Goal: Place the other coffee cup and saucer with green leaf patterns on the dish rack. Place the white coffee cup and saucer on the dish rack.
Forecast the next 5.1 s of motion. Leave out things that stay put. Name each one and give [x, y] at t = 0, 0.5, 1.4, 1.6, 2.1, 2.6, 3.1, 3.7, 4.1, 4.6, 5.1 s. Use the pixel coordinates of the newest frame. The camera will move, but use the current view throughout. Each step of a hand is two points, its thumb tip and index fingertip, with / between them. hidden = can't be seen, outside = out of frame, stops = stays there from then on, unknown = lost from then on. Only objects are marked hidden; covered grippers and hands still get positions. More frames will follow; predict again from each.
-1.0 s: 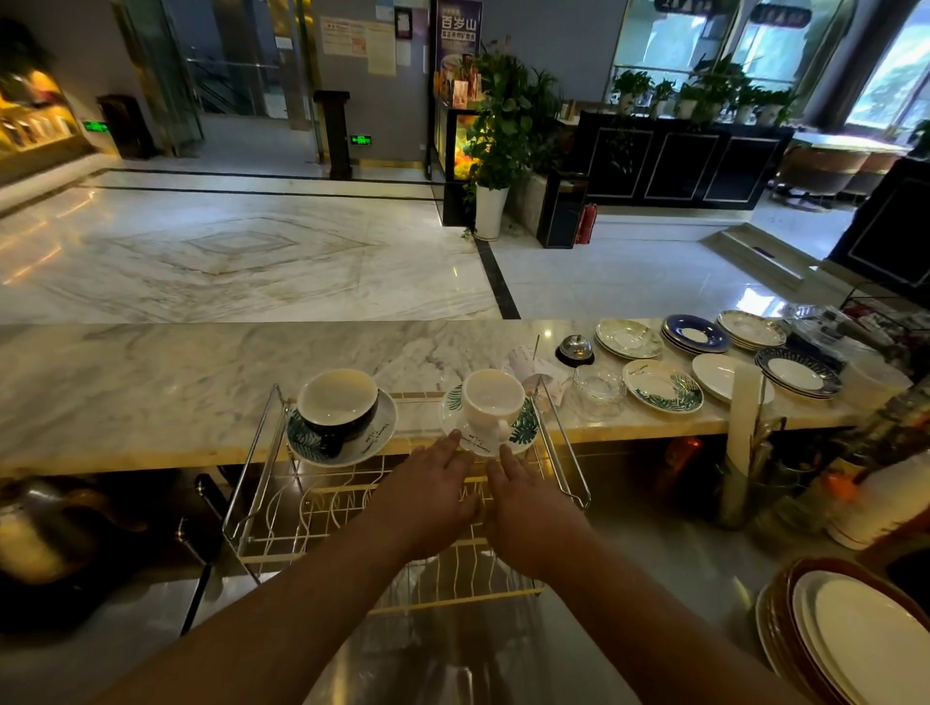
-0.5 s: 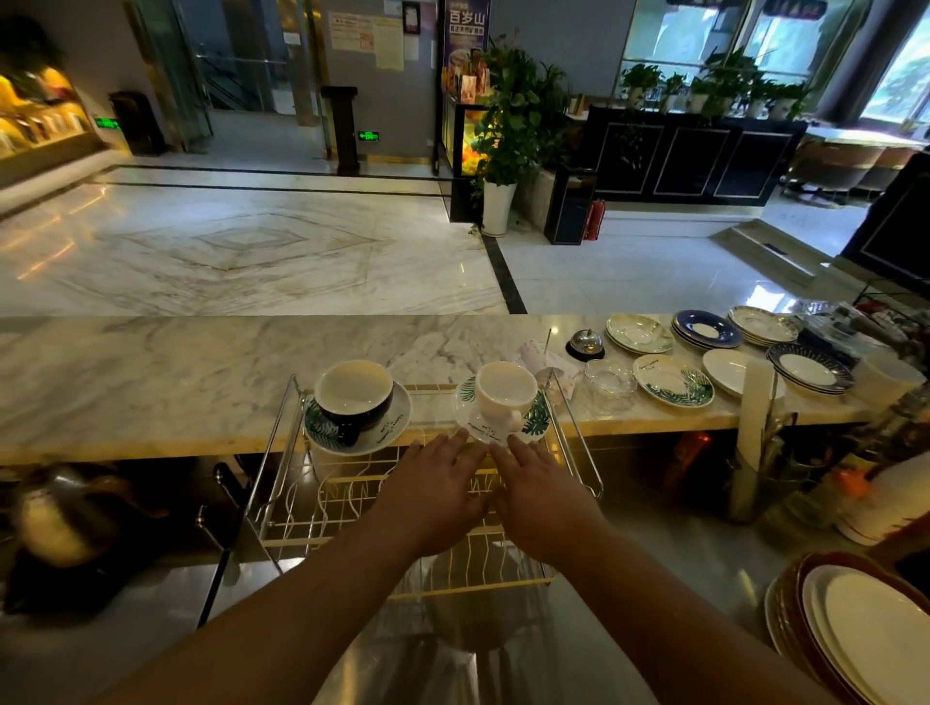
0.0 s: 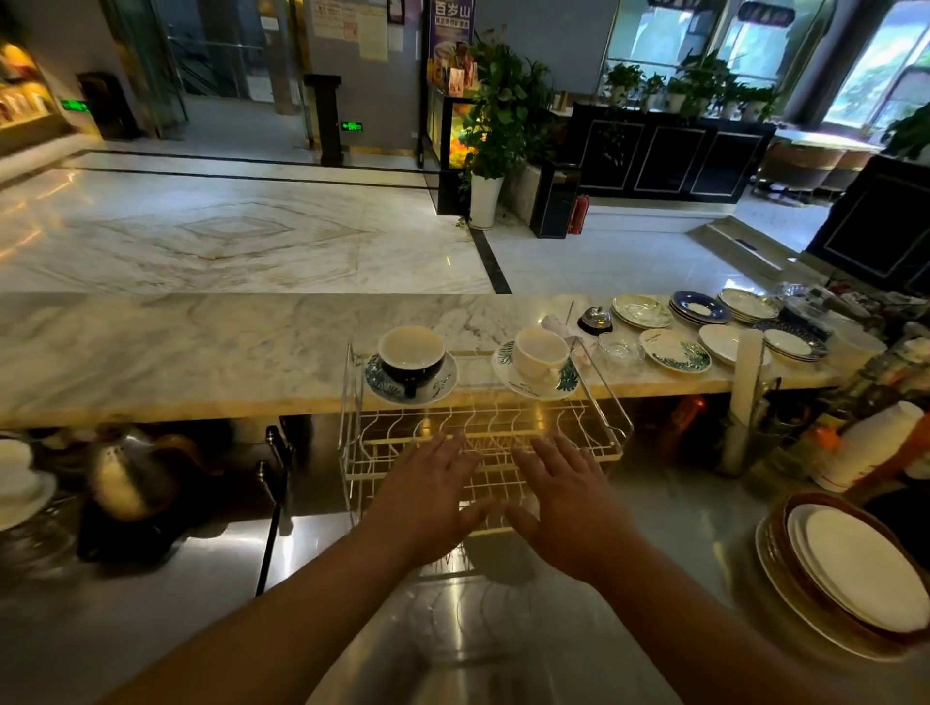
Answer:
white coffee cup and saucer: hidden outside outside outside outside outside outside [187, 652] [381, 584] [483, 463] [487, 418]
left hand: [489, 500]/[475, 450] [267, 689]/[256, 614] outside outside outside outside outside outside/[113, 640] [322, 641]/[318, 575] [445, 476]/[443, 444] [465, 426]/[459, 409]
right hand: [500, 502]/[512, 444] [335, 667]/[345, 594] outside outside outside outside outside [253, 673]/[259, 605] [445, 612]/[431, 562] [528, 475]/[525, 441] [525, 427]/[516, 408]

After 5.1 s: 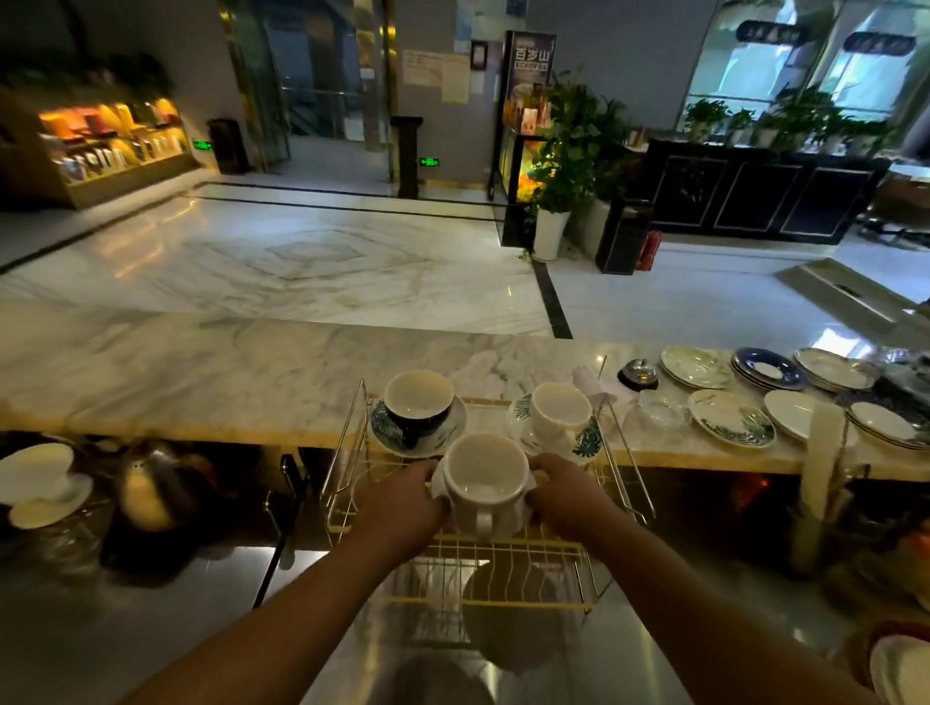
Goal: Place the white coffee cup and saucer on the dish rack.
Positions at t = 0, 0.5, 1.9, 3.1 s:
left hand: [457, 489]/[456, 467] [453, 481]/[455, 459] [460, 516]/[458, 484] [470, 557]/[455, 484]
right hand: [528, 496]/[520, 472] [530, 491]/[518, 467] [558, 495]/[556, 475] [516, 551]/[522, 491]

